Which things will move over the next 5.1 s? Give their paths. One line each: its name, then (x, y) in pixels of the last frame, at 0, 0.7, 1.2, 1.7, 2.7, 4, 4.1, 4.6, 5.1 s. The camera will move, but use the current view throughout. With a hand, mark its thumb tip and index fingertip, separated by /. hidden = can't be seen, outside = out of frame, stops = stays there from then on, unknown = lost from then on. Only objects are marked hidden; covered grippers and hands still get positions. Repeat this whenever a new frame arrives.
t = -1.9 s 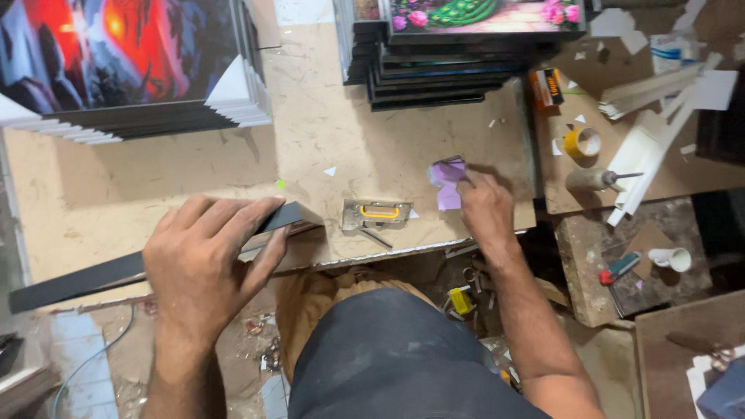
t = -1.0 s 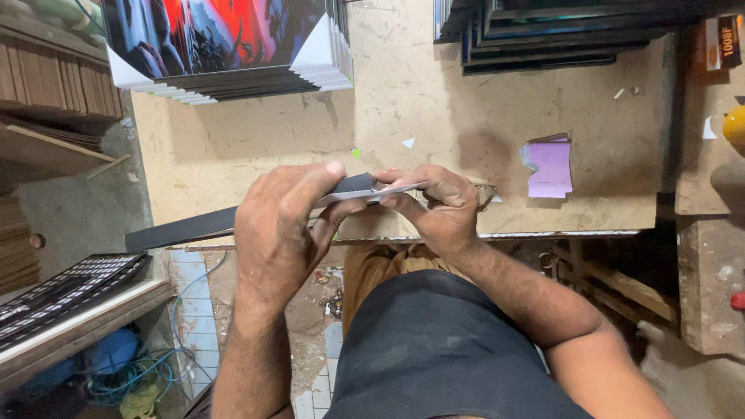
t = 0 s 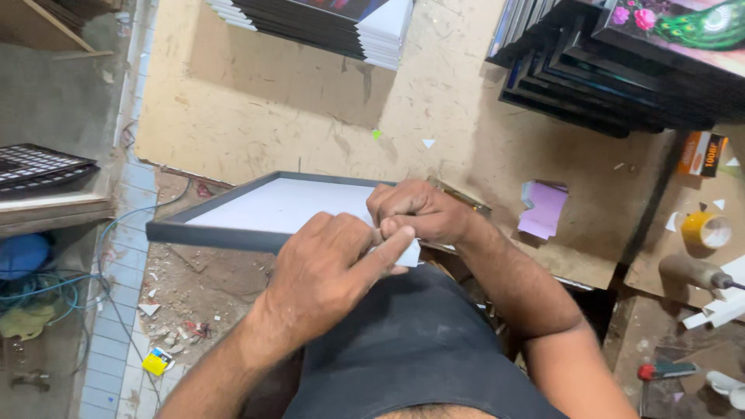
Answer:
black-framed lantern and tree picture: (279, 213) (286, 161) (273, 165) (273, 167) (316, 241) (228, 221) (233, 221) (299, 230) (308, 182)
metal staple gun with yellow trim: (463, 200) (443, 212) (409, 213) (418, 217) (481, 218) (481, 218) (481, 218) (475, 216) (469, 213)
white and lilac paper corner protector: (403, 250) (384, 198) (371, 199) (372, 201) (457, 216) hidden hidden hidden (380, 94)
white and lilac paper corner protector: hidden hidden hidden hidden (546, 217) (340, 216) (358, 223) (425, 288) (415, 201)
left hand: (398, 272)/(409, 230) (400, 201)/(391, 194) (384, 204)/(380, 190) (382, 214)/(378, 188) (255, 279)/(260, 254) (347, 250)/(317, 234) (349, 253)/(334, 237) (404, 312)/(425, 266) (421, 211)/(419, 201)
right hand: (387, 229)/(403, 243) (436, 225)/(445, 208) (390, 221)/(408, 216) (385, 218)/(412, 214) (545, 230)/(541, 221) (405, 242)/(412, 230) (403, 252)/(418, 238) (412, 247)/(420, 274) (454, 231)/(463, 198)

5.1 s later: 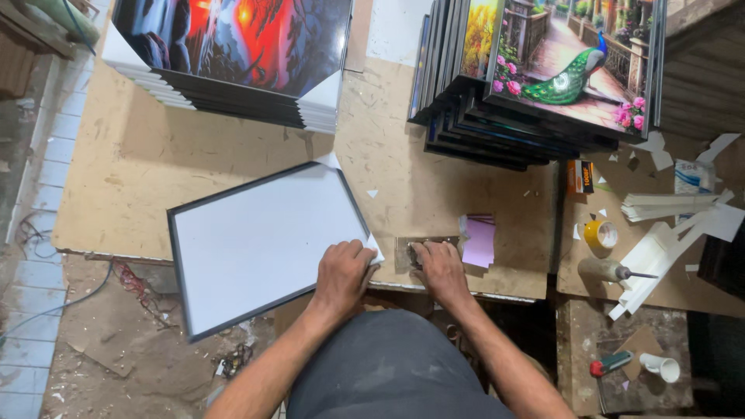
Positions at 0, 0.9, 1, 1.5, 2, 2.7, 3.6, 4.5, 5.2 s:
black-framed lantern and tree picture: (270, 247) (252, 232) (251, 234) (259, 227) (262, 258) (187, 292) (177, 278) (208, 273) (233, 237)
metal staple gun with yellow trim: (419, 254) (383, 251) (382, 253) (420, 258) (419, 260) (419, 260) (419, 260) (407, 262) (365, 263)
white and lilac paper corner protector: (329, 161) (306, 148) (305, 149) (318, 149) (314, 161) hidden hidden (164, 219) (137, 215)
white and lilac paper corner protector: (374, 249) (357, 237) (357, 238) (368, 240) (407, 195) hidden hidden (275, 169) (232, 144)
white and lilac paper corner protector: hidden hidden hidden (474, 237) (478, 244) (411, 232) (295, 269) (305, 265) (329, 253)
left hand: (380, 257)/(377, 248) (372, 242)/(368, 230) (372, 243)/(367, 230) (270, 297)/(265, 281) (238, 358)/(245, 331) (312, 278)/(282, 228) (310, 295)/(286, 267) (314, 297)/(299, 271) (348, 255)/(342, 240)
right hand: (410, 272)/(412, 241) (365, 253)/(382, 255) (359, 250)/(381, 251) (408, 264)/(429, 247) (486, 254)/(479, 247) (457, 250)/(460, 231) (341, 288)/(352, 238) (402, 277)/(411, 248) (354, 268)/(374, 264)

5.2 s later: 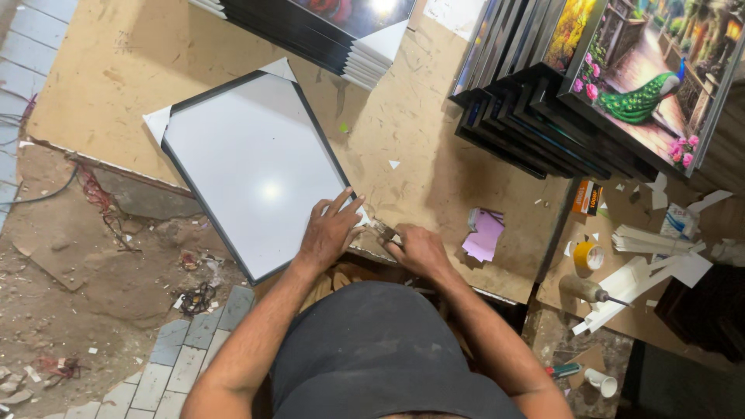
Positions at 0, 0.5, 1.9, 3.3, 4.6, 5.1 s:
black-framed lantern and tree picture: (256, 175) (254, 175) (314, 256) (263, 187) (288, 183) (275, 168)
metal staple gun with yellow trim: (387, 234) (377, 232) (435, 244) (435, 244) (422, 242) (410, 235)
white and lilac paper corner protector: (156, 122) (155, 122) (143, 253) (125, 183) (187, 250) (215, 245)
white and lilac paper corner protector: (279, 69) (279, 69) hidden hidden (199, 119) (180, 119)
white and lilac paper corner protector: (362, 216) (359, 215) (494, 257) hidden (382, 114) (358, 96)
white and lilac paper corner protector: hidden hidden (493, 238) (391, 181) (372, 220) (373, 211)
left hand: (374, 223)/(372, 206) (376, 223)/(371, 211) (307, 298)/(303, 270) (392, 216)/(389, 195) (393, 234)/(391, 221) (391, 218)/(389, 204)
right hand: (371, 236)/(390, 237) (359, 233)/(381, 236) (518, 239)/(518, 235) (437, 211)/(458, 192) (412, 256)/(427, 232) (394, 236)/(415, 242)

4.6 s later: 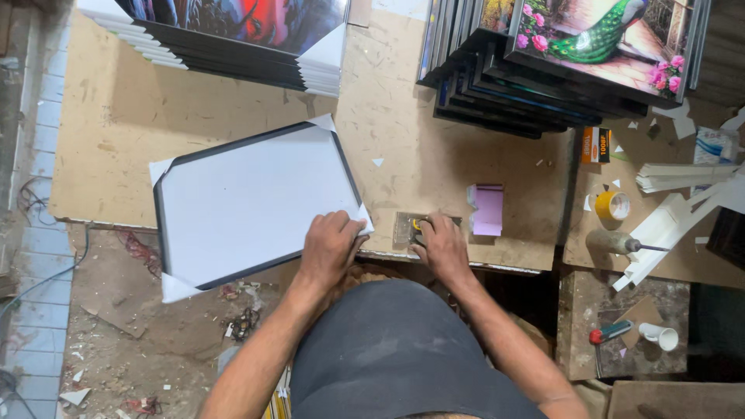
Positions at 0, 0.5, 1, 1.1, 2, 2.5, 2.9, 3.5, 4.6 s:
black-framed lantern and tree picture: (258, 207) (251, 196) (250, 194) (250, 193) (199, 198) outside outside outside outside
black-framed peacock picture: (608, 35) (608, 35) (608, 35) (608, 35) (608, 35) (608, 35) (608, 35) (608, 35) (579, 102)
metal staple gun with yellow trim: (419, 230) (409, 227) (381, 225) (382, 225) (429, 216) stops
white and lilac paper corner protector: (177, 289) (208, 278) (205, 274) (205, 274) (16, 216) outside outside outside hidden
white and lilac paper corner protector: (160, 170) (150, 173) (147, 170) (147, 170) (76, 119) (23, 81) outside outside outside
white and lilac paper corner protector: (322, 121) (314, 112) (314, 111) (314, 110) (325, 129) (333, 143) (326, 56) (332, 61) (324, 41)
white and lilac paper corner protector: (364, 220) (361, 210) (359, 210) (360, 211) (330, 202) outside outside outside hidden
left hand: (373, 232)/(367, 220) (370, 216)/(364, 203) (368, 214)/(362, 203) (369, 214)/(363, 204) (238, 215)/(224, 191) outside outside outside (413, 297)/(391, 288)
right hand: (408, 247)/(417, 220) (385, 231)/(410, 232) (352, 229)/(378, 225) (349, 226)/(377, 223) (335, 198)/(344, 157) (332, 36)/(342, 27) outside (302, 41)/(318, 41) (592, 149)/(575, 133)

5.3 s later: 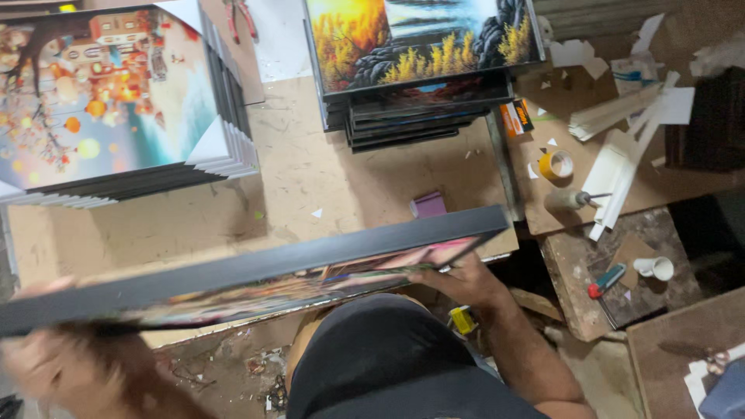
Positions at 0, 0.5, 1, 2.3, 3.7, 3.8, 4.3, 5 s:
black-framed peacock picture: (274, 279) (217, 322) (161, 335) (181, 335) (163, 303) (167, 296) stops
metal staple gun with yellow trim: (383, 244) (383, 244) (383, 244) hidden (368, 251) (364, 254) (302, 286) (301, 289)
white and lilac paper corner protector: hidden (421, 224) (414, 226) (157, 334) (239, 305) (243, 298) (230, 302) (230, 306)
left hand: (130, 291)/(113, 289) (125, 345)/(108, 333) (95, 369)/(58, 344) (164, 368)/(129, 363) (251, 310)/(241, 300) (257, 300)/(246, 293) (249, 303)/(236, 294) (245, 312)/(234, 296)
right hand: (418, 277)/(416, 243) (430, 240)/(417, 230) (432, 239)/(416, 226) (224, 333)/(225, 320) (344, 278)/(338, 245) (344, 278)/(343, 252) (276, 304)/(281, 290) (269, 307)/(277, 287)

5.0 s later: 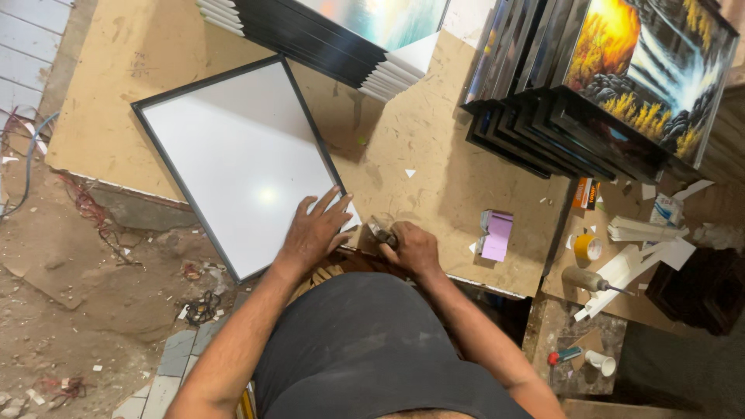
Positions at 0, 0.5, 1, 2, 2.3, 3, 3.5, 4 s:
black-framed peacock picture: (242, 169) (247, 166) (278, 274) (308, 244) (314, 248) (309, 270) (346, 269) (275, 175)
metal staple gun with yellow trim: (382, 234) (432, 240) (432, 240) (432, 240) (432, 240) hidden hidden (427, 234)
white and lilac paper corner protector: (352, 216) (359, 222) (423, 209) hidden hidden hidden hidden (358, 95)
white and lilac paper corner protector: hidden (506, 237) (501, 237) (451, 254) (462, 263) (440, 310) (445, 290) (384, 209)
left hand: (364, 231)/(360, 210) (248, 273)/(256, 265) (206, 328)/(202, 299) (445, 277)/(442, 223) (450, 277)/(438, 258) (432, 333)/(424, 309) (422, 312)/(443, 262) (390, 220)/(387, 209)
right hand: (369, 237)/(388, 223) (495, 256)/(509, 234) (497, 254)/(496, 244) (477, 258)/(496, 247) (477, 261)/(498, 248) (453, 292)/(443, 289) (461, 230)/(451, 243) (423, 256)/(437, 224)

